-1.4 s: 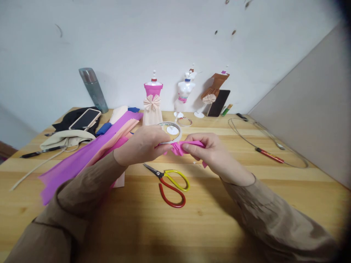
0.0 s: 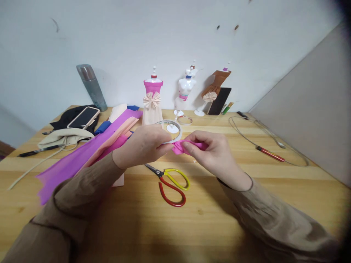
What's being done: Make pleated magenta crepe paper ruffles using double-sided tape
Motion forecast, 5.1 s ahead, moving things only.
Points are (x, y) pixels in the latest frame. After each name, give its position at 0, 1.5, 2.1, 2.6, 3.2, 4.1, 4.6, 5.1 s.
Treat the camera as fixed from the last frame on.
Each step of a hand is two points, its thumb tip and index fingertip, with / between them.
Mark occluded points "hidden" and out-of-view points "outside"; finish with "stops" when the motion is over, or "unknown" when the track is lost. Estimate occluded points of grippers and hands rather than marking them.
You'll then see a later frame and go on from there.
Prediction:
white double-sided tape roll: (169, 131) (169, 133) (170, 134) (169, 136) (169, 132) (166, 122) (169, 128) (169, 129)
pleated magenta crepe paper strip: (180, 148) (179, 149) (179, 150) (183, 154) (176, 146) (177, 134) (180, 135) (177, 138)
left hand: (168, 141)/(159, 149) (171, 143)/(162, 150) (172, 145)/(163, 151) (172, 147)/(159, 155) (169, 141)/(161, 147) (168, 132)/(160, 142) (170, 136)/(165, 145) (170, 137)/(163, 145)
right hand: (183, 143)/(184, 151) (181, 148)/(182, 155) (180, 146)/(187, 152) (177, 146)/(186, 151) (181, 150)/(194, 154) (191, 142)/(173, 144) (180, 138)/(178, 144) (179, 146)/(182, 151)

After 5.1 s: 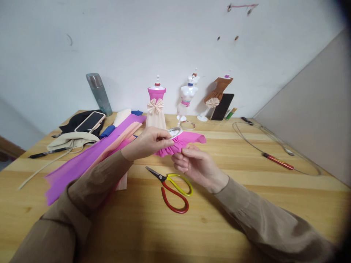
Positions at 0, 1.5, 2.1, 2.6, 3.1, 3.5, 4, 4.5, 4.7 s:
white double-sided tape roll: (172, 134) (174, 147) (171, 163) (171, 156) (171, 140) (169, 139) (170, 138) (169, 133) (169, 132)
pleated magenta crepe paper strip: (180, 143) (177, 159) (174, 174) (174, 166) (177, 156) (175, 153) (174, 152) (178, 149) (178, 148)
left hand: (173, 142)/(166, 149) (170, 157)/(167, 159) (169, 166)/(166, 170) (168, 159)/(167, 165) (162, 149)/(163, 155) (162, 148)/(162, 154) (164, 145)/(157, 151) (165, 145)/(160, 151) (165, 145)/(159, 150)
right hand: (181, 151)/(185, 156) (196, 142)/(184, 142) (180, 165)/(177, 167) (178, 160)/(174, 156) (186, 138)/(182, 151) (177, 153)/(186, 159) (178, 150)/(178, 154) (179, 147)/(182, 152) (179, 146)/(181, 150)

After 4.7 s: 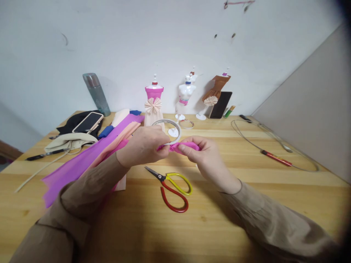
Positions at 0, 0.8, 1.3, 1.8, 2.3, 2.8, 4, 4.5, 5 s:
white double-sided tape roll: (167, 131) (169, 136) (170, 137) (170, 138) (171, 138) (170, 137) (170, 139) (172, 141) (168, 142)
pleated magenta crepe paper strip: (177, 148) (176, 150) (175, 150) (177, 151) (178, 151) (176, 151) (177, 154) (176, 153) (169, 154)
left hand: (163, 144)/(158, 150) (165, 144)/(156, 151) (167, 146)/(161, 153) (165, 149)/(160, 156) (167, 146)/(164, 153) (169, 145)/(160, 152) (170, 148)/(166, 155) (169, 149)/(162, 153) (171, 148)/(169, 152)
right hand: (177, 146)/(179, 149) (177, 149)/(176, 152) (177, 148)/(185, 156) (177, 149)/(192, 158) (183, 143)/(187, 148) (179, 148)/(181, 152) (181, 145)/(188, 153) (181, 144)/(185, 150) (180, 152)/(172, 148)

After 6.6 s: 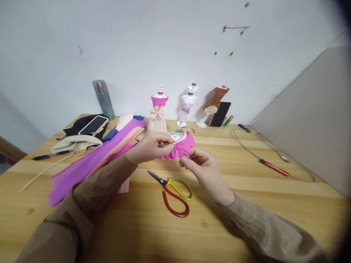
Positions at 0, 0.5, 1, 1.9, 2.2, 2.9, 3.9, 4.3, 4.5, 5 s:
white double-sided tape roll: (175, 137) (175, 137) (175, 167) (175, 163) (181, 157) (169, 164) (164, 182) (163, 185) (164, 187) (166, 188)
pleated magenta crepe paper strip: (179, 148) (179, 149) (173, 175) (171, 171) (178, 167) (171, 179) (173, 198) (172, 203) (172, 206) (174, 205)
left hand: (172, 146)/(172, 153) (172, 146)/(169, 153) (168, 168)/(168, 172) (175, 166)/(165, 168) (174, 163)/(161, 165) (168, 175)/(157, 184) (168, 192)/(156, 201) (171, 197)/(157, 205) (170, 198)/(157, 206) (168, 204)/(159, 211)
right hand: (178, 157)/(183, 163) (191, 153)/(192, 169) (181, 167)/(184, 176) (181, 159)/(179, 166) (192, 139)/(189, 147) unknown

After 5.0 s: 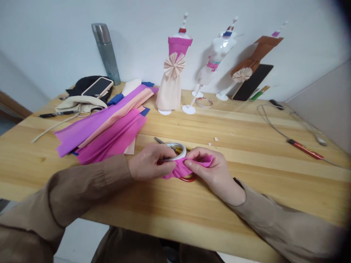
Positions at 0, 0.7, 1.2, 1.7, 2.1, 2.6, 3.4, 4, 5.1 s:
pleated magenta crepe paper strip: (182, 168) (181, 172) (181, 172) (182, 174) (182, 173) (185, 171) (182, 171) (182, 175) (182, 176)
left hand: (175, 166)/(164, 172) (175, 168)/(166, 176) (176, 168)/(168, 176) (179, 169)/(170, 179) (184, 167)/(170, 178) (181, 165)/(165, 173) (179, 162)/(164, 169) (182, 166)/(165, 171) (181, 166)/(165, 173)
right hand: (182, 161)/(188, 165) (182, 168)/(184, 172) (182, 166)/(187, 172) (182, 166)/(191, 174) (181, 164)/(194, 172) (188, 163)/(192, 169) (186, 166)/(189, 173) (185, 168)/(187, 174) (183, 165)/(193, 175)

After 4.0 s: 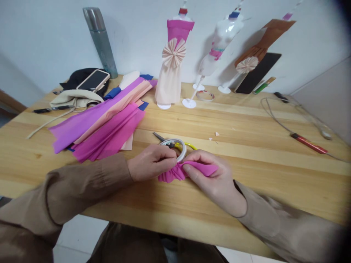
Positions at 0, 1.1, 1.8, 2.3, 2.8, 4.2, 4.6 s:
white double-sided tape roll: (173, 150) (174, 152) (175, 146) (198, 114) (194, 118) (190, 121) (189, 122)
pleated magenta crepe paper strip: (180, 171) (180, 172) (182, 164) (205, 137) (199, 140) stops
left hand: (180, 161)/(163, 167) (180, 162)/(163, 170) (182, 156)/(165, 163) (210, 126)/(188, 138) (204, 128)/(182, 137) (194, 132)/(177, 137) (192, 131)/(176, 137)
right hand: (183, 163)/(186, 170) (182, 161)/(191, 171) (187, 158)/(189, 165) (210, 126)/(220, 133) (204, 133)/(214, 136) (203, 128)/(211, 134) (202, 130)/(207, 138)

